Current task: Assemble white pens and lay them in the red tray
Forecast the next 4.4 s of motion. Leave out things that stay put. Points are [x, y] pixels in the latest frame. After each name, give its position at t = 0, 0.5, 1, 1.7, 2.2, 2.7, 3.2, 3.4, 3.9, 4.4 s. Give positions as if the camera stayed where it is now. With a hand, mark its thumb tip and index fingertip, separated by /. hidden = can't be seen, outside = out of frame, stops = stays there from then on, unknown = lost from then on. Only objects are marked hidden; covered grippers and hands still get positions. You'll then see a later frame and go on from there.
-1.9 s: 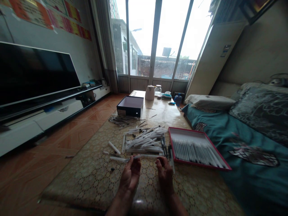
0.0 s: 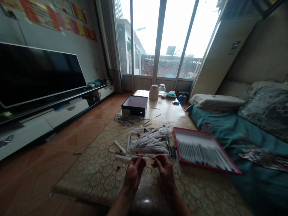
white pen barrel: [137, 157] [139, 158] [139, 158] [140, 158] [139, 158] [140, 159] [140, 159] [140, 159] [142, 159] [144, 157]
left hand: [141, 158]/[140, 156] [142, 158]/[142, 157] [144, 159]/[144, 157] [144, 159]/[144, 158] [143, 159]/[143, 157] [144, 159]/[144, 158] [145, 160]/[145, 158] [144, 159]/[144, 158] [146, 161]/[146, 159] [145, 159]/[140, 152]
right hand: [156, 159]/[155, 157] [153, 163]/[153, 161] [153, 162]/[152, 161] [155, 161]/[153, 167] [153, 162]/[152, 165] [153, 162]/[152, 167] [154, 162]/[152, 169] [154, 161]/[152, 167] [155, 161]/[151, 158] [153, 162]/[149, 160]

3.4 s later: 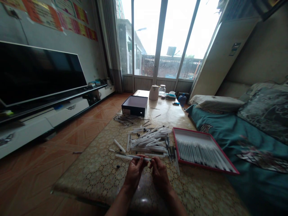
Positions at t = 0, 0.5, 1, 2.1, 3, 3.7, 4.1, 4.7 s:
white pen barrel: [140, 158] [142, 158] [144, 156] [149, 152] [149, 160] [149, 166] [153, 168] [153, 163]
left hand: [143, 158]/[143, 157] [145, 160]/[146, 158] [144, 158]/[139, 152] [134, 132]/[134, 131] [140, 156]/[137, 155] [144, 167]/[141, 172] [145, 168]/[145, 174] [150, 157]/[150, 160]
right hand: [153, 161]/[151, 166] [154, 160]/[150, 157] [153, 162]/[148, 159] [155, 161]/[152, 161] [155, 165]/[153, 167] [157, 167]/[157, 170] [159, 169]/[161, 176] [159, 168]/[160, 174]

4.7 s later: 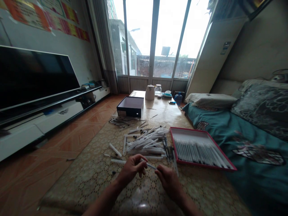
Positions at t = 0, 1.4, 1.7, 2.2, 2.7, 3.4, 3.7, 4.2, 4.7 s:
white pen barrel: [151, 166] [149, 170] [149, 170] [149, 171] [149, 172] [192, 146] [203, 150] hidden hidden
left hand: [147, 161]/[147, 163] [144, 164]/[142, 172] [143, 162]/[141, 173] [144, 164]/[143, 174] [145, 167]/[143, 176] [138, 161]/[139, 163] [139, 162]/[140, 165] [139, 163]/[140, 166] [136, 163]/[137, 162]
right hand: [157, 171]/[159, 177] [154, 172]/[155, 181] [154, 174]/[154, 175] [153, 173]/[152, 181] [154, 175]/[155, 179] [192, 148]/[191, 147] [203, 148]/[203, 148] [196, 148]/[194, 145] [159, 158]/[156, 157]

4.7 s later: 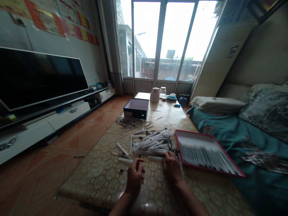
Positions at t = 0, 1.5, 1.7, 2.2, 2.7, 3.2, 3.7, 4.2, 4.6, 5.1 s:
white pen barrel: [156, 158] [142, 160] [143, 161] [141, 160] [141, 159] [140, 159] [139, 159] [139, 159] [140, 159] [144, 160]
thin ink refill: hidden [170, 146] [176, 145] [169, 160] [166, 159] [156, 160] hidden hidden hidden hidden
right hand: [165, 159]/[163, 158] [172, 143]/[172, 143] [174, 146]/[174, 148] [165, 161]/[163, 162] [164, 160]/[163, 159] [164, 160]/[163, 158] [171, 152]/[169, 153] unknown

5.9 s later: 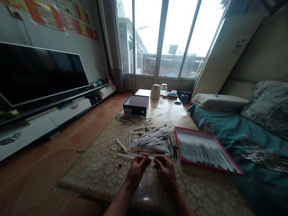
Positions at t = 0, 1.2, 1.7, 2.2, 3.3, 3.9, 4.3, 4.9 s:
white pen barrel: [142, 157] [142, 157] [142, 157] [142, 157] [141, 157] [155, 151] stops
left hand: [146, 158]/[147, 156] [147, 158]/[147, 156] [146, 158]/[146, 156] [147, 158]/[147, 157] [148, 160]/[149, 157] [140, 147]/[140, 146] [135, 143]/[134, 144] [134, 145]/[135, 144]
right hand: [156, 160]/[155, 158] [158, 159]/[155, 166] [157, 159]/[155, 162] [157, 159]/[155, 166] [157, 160]/[154, 155] [160, 158]/[157, 156] stops

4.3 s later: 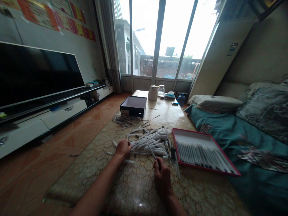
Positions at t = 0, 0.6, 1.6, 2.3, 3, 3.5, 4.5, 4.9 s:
white pen barrel: [153, 153] [154, 154] [149, 163] [148, 165] [147, 166] [147, 168] [210, 152] [211, 156]
left hand: [132, 146]/[131, 147] [131, 148]/[132, 147] [142, 165]/[143, 164] [139, 163]/[140, 163] [141, 162]/[141, 162] [139, 163]/[140, 162] [139, 162]/[140, 158] [139, 162]/[141, 160]
right hand: [157, 162]/[154, 160] [157, 162]/[155, 160] [155, 168]/[152, 169] [156, 171]/[154, 173] [154, 172]/[154, 174] [151, 171]/[152, 177] [211, 153]/[211, 153] [213, 156]/[210, 155]

